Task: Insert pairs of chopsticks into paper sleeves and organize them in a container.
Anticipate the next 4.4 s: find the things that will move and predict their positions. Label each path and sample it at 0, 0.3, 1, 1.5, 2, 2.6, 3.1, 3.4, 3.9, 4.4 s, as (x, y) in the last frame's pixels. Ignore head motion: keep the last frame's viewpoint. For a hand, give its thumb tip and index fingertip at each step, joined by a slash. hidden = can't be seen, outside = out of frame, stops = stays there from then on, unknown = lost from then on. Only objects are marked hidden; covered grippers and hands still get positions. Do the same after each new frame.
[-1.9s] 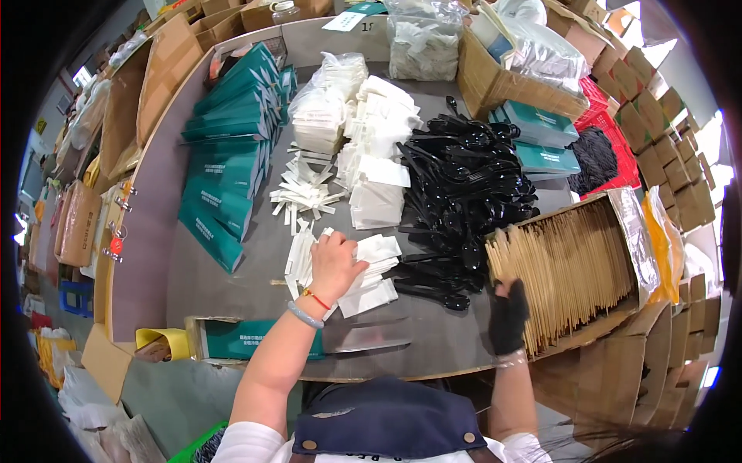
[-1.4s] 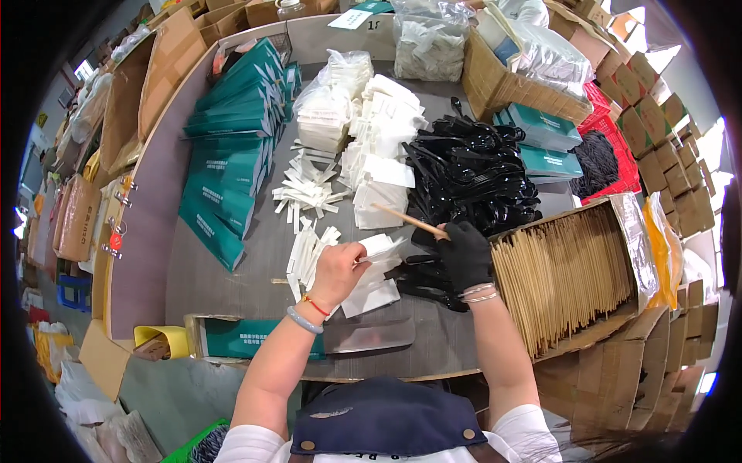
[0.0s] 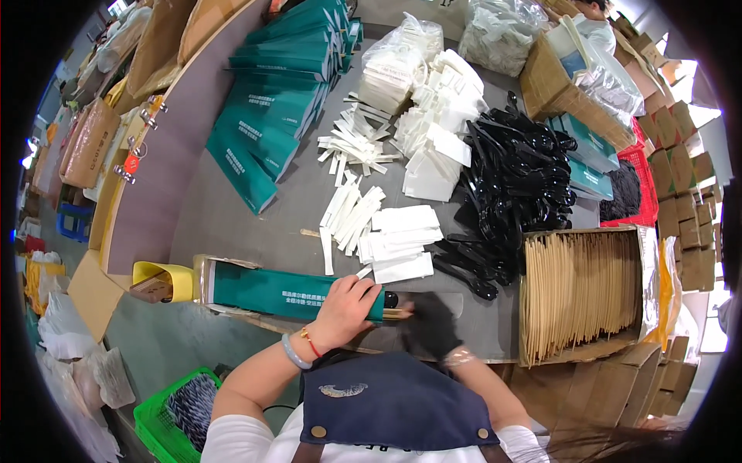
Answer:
metal guide scoop: (446, 306) (396, 312) (415, 310) (414, 311) (415, 312) (399, 305) stops
teal paper sleeve: (311, 296) (302, 299) (241, 204) stops
pair of wooden chopsticks: hidden hidden hidden hidden hidden hidden hidden (592, 285) (443, 260) (452, 275)
white wrapped toothpick: hidden hidden (325, 247) (325, 247) (325, 247) (323, 239) (346, 219) (371, 216) hidden hidden
left hand: (368, 325)/(383, 289) (362, 319)/(381, 306) (357, 307)/(326, 263) unknown
right hand: (400, 319)/(404, 310) (397, 325)/(409, 296) (423, 331)/(436, 301) (418, 334)/(432, 302) (418, 333)/(431, 301) (466, 289)/(480, 273) (568, 309)/(571, 311) (579, 308)/(580, 305) (457, 286)/(467, 276) (470, 293)/(473, 285)

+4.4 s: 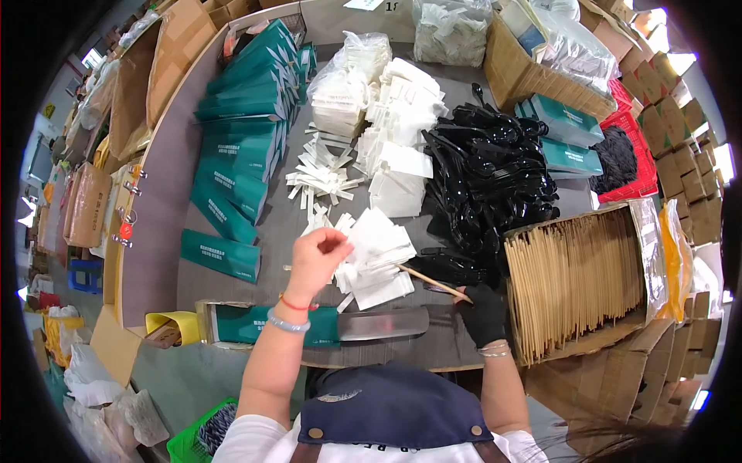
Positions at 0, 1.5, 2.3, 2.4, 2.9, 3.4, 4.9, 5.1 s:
metal guide scoop: (380, 324) (380, 324) (398, 323) (395, 326) (376, 324) stops
teal paper sleeve: (268, 324) (293, 327) (213, 253) stops
teal paper sleeve: hidden hidden (268, 324) (268, 324) (268, 324) (268, 324) (272, 323) (284, 324)
pair of wooden chopsticks: (437, 285) (388, 328) hidden hidden hidden hidden hidden hidden
pair of wooden chopsticks: hidden hidden hidden hidden hidden (565, 277) (398, 326) (375, 327)
black plastic spoon: hidden (452, 295) (452, 295) (452, 295) (452, 295) (452, 295) (365, 316) (360, 316)
folded white napkin: hidden hidden hidden hidden (379, 243) (382, 240) (353, 326) hidden
left hand: (352, 253)/(350, 249) (362, 341)/(366, 307) (332, 326)/(304, 293) unknown
right hand: (457, 300)/(460, 292) (390, 332)/(396, 323) (406, 342)/(418, 310) (403, 345)/(413, 314) (454, 303)/(464, 286) (565, 299)/(570, 299) (405, 330)/(391, 315) (381, 334)/(368, 322)

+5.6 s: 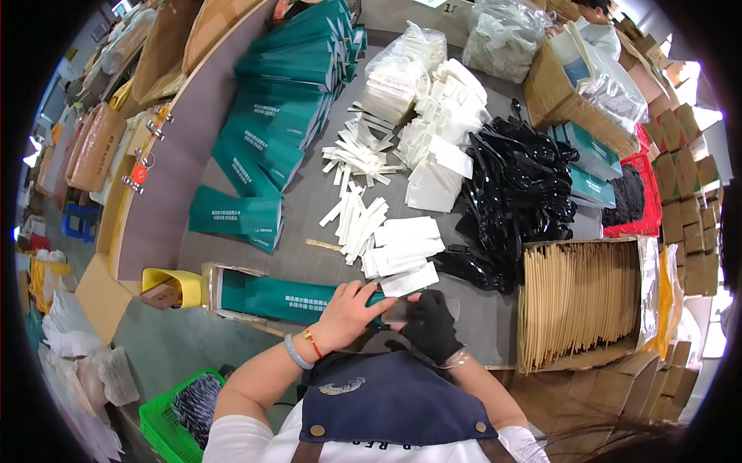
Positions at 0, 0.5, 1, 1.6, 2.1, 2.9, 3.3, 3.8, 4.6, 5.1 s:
metal guide scoop: (400, 311) (424, 306) (382, 318) (399, 317) stops
teal paper sleeve: (310, 302) (257, 214) (228, 241) stops
teal paper sleeve: hidden (284, 301) (284, 301) (284, 301) (284, 301) (284, 301) (284, 301) (284, 301) (284, 301) (305, 304)
pair of wooden chopsticks: hidden hidden hidden hidden (602, 290) (447, 267) (452, 271) (395, 290) (400, 301) (390, 320)
black plastic spoon: hidden hidden hidden hidden hidden hidden hidden (406, 298) (390, 307) (383, 306)
folded white napkin: hidden hidden hidden (403, 280) (408, 278) (412, 274) (402, 302) (399, 312) (385, 315) hidden
left hand: (369, 319)/(386, 302) (311, 272)/(304, 247) (352, 313)/(321, 269) (345, 240)/(338, 239) (385, 294)/(379, 289) (392, 283)/(392, 274) (386, 304)/(384, 299) (376, 323)/(382, 316) (358, 333)/(367, 311) (367, 333)/(376, 296)
right hand: (392, 327)/(404, 304) (433, 328)/(451, 298) (387, 335)/(397, 305) (563, 316)/(567, 318) (581, 319)/(579, 320) (472, 286)/(477, 279) (467, 287)/(473, 279) (425, 305)/(426, 297) (426, 316)/(423, 300) (406, 322)/(405, 315)

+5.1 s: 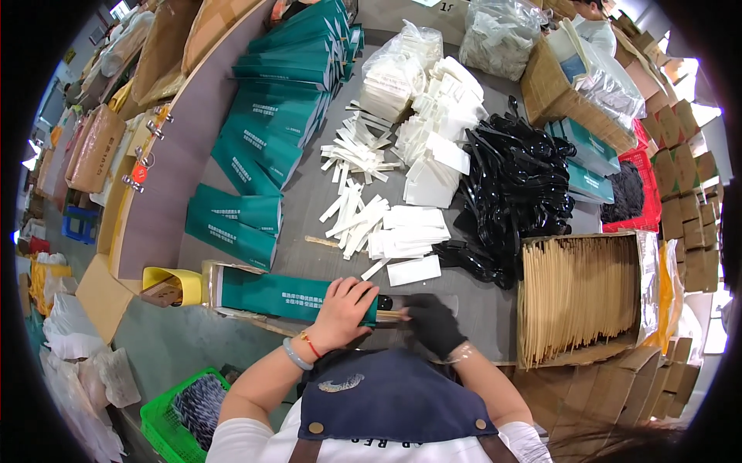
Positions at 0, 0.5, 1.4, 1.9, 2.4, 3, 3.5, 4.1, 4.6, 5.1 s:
metal guide scoop: (406, 309) (401, 311) (366, 309) (401, 310) (401, 310) (401, 310) (401, 310) (401, 310) (398, 309) (412, 304)
teal paper sleeve: (306, 299) (303, 299) (240, 221) stops
teal paper sleeve: hidden hidden (284, 294) (284, 294) (284, 294) (284, 294) (284, 294) (306, 297) (305, 300) (232, 208)
pair of wooden chopsticks: hidden hidden hidden hidden (597, 283) (512, 223) (376, 297) (389, 314) hidden hidden
folded white napkin: (413, 270) (413, 270) (413, 270) (413, 270) (418, 270) (394, 309) (384, 313) hidden hidden hidden
left hand: (368, 329)/(377, 292) (364, 317)/(381, 309) (352, 295)/(328, 256) (350, 243)/(349, 242) (397, 282)/(398, 265) (380, 312)/(384, 299) (360, 337)/(371, 319) (366, 326)/(375, 290) (363, 318)/(380, 308) (350, 307)/(325, 265)
right hand: (407, 319)/(406, 311) (403, 328)/(413, 300) (369, 327)/(378, 295) (560, 315)/(563, 316) (572, 309)/(571, 308) (513, 253)/(520, 253) (404, 311)/(411, 305) (405, 318)/(402, 304) (399, 326)/(408, 296) (420, 324)/(434, 295)

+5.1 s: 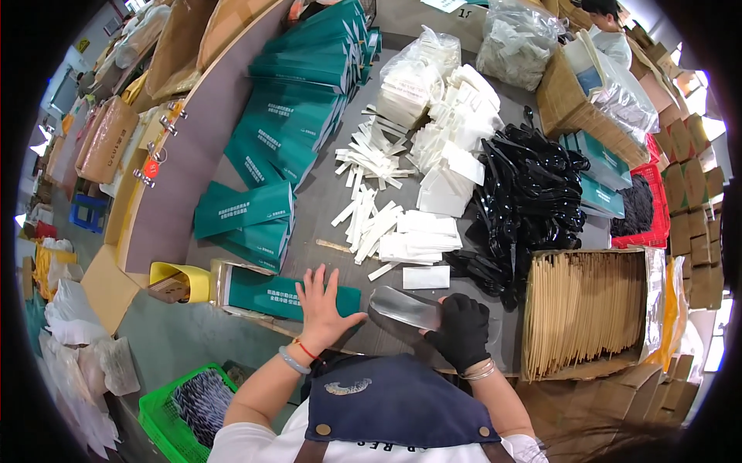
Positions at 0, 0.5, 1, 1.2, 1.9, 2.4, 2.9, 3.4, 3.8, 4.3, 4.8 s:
metal guide scoop: (420, 311) (376, 310) (405, 314) stops
teal paper sleeve: (290, 295) (290, 295) (290, 295) (290, 295) (290, 295) (290, 295) (290, 295) (290, 295) (290, 295) (314, 301) (316, 300)
pair of wooden chopsticks: hidden hidden hidden hidden (514, 303) (519, 247) (499, 247) (437, 273) (404, 288) (393, 316) hidden
black plastic spoon: hidden hidden hidden hidden hidden hidden (486, 299) (425, 296) (401, 309) (392, 305) hidden
folded white napkin: (425, 277) (425, 277) (425, 277) (425, 277) (427, 277) (427, 280) (429, 281) (408, 311) (391, 316) hidden hidden
left hand: (358, 312)/(335, 269) (359, 297)/(337, 258) (341, 224)/(339, 222) (338, 226)/(335, 225) (407, 285)/(406, 273) (410, 286)/(407, 275) (413, 287)/(408, 280) (385, 323)/(390, 312) (367, 334)/(379, 310) (374, 334)/(384, 297) (382, 321)/(397, 312)
right hand: (426, 332)/(442, 303) (382, 322)/(392, 292) (570, 323)/(579, 321) (571, 323)/(576, 324) (506, 312)/(505, 310) (511, 276)/(517, 276) (496, 280)/(497, 278) (438, 296)/(440, 295) (429, 313)/(425, 299) (407, 328)/(397, 311) (404, 334)/(415, 302)

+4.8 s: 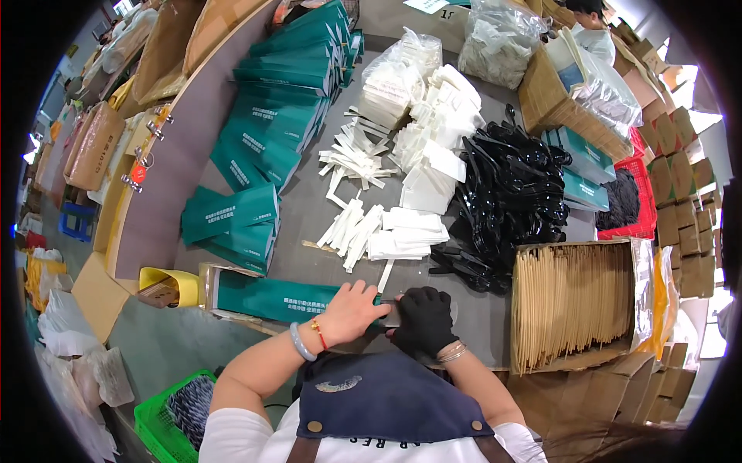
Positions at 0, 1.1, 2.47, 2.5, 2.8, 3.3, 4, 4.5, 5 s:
metal guide scoop: (392, 314) (369, 311) (383, 312) stops
teal paper sleeve: (304, 301) (229, 213) stops
pair of wooden chopsticks: hidden hidden (498, 296) (492, 292) (452, 258) (453, 261) (430, 272) (358, 320) (386, 314)
black plastic spoon: hidden hidden hidden hidden hidden hidden (456, 257) (373, 305) (378, 305)
folded white napkin: hidden hidden hidden hidden (399, 247) (392, 281) (379, 311) (368, 313) (366, 309)
left hand: (370, 320)/(384, 310) (367, 300)/(355, 276) (401, 253)/(398, 249) (401, 242)/(398, 237) (396, 232)/(392, 214) (376, 289)/(369, 277) (368, 323)/(371, 317) (358, 337)/(367, 319) (347, 329)/(352, 293)
right hand: (392, 332)/(402, 300) (377, 318)/(387, 294) (486, 306)/(483, 305) (481, 303)/(479, 303) (470, 283)/(478, 277) (471, 284)/(478, 278) (465, 285)/(471, 278) (402, 317)/(403, 307) (411, 323)/(407, 311)

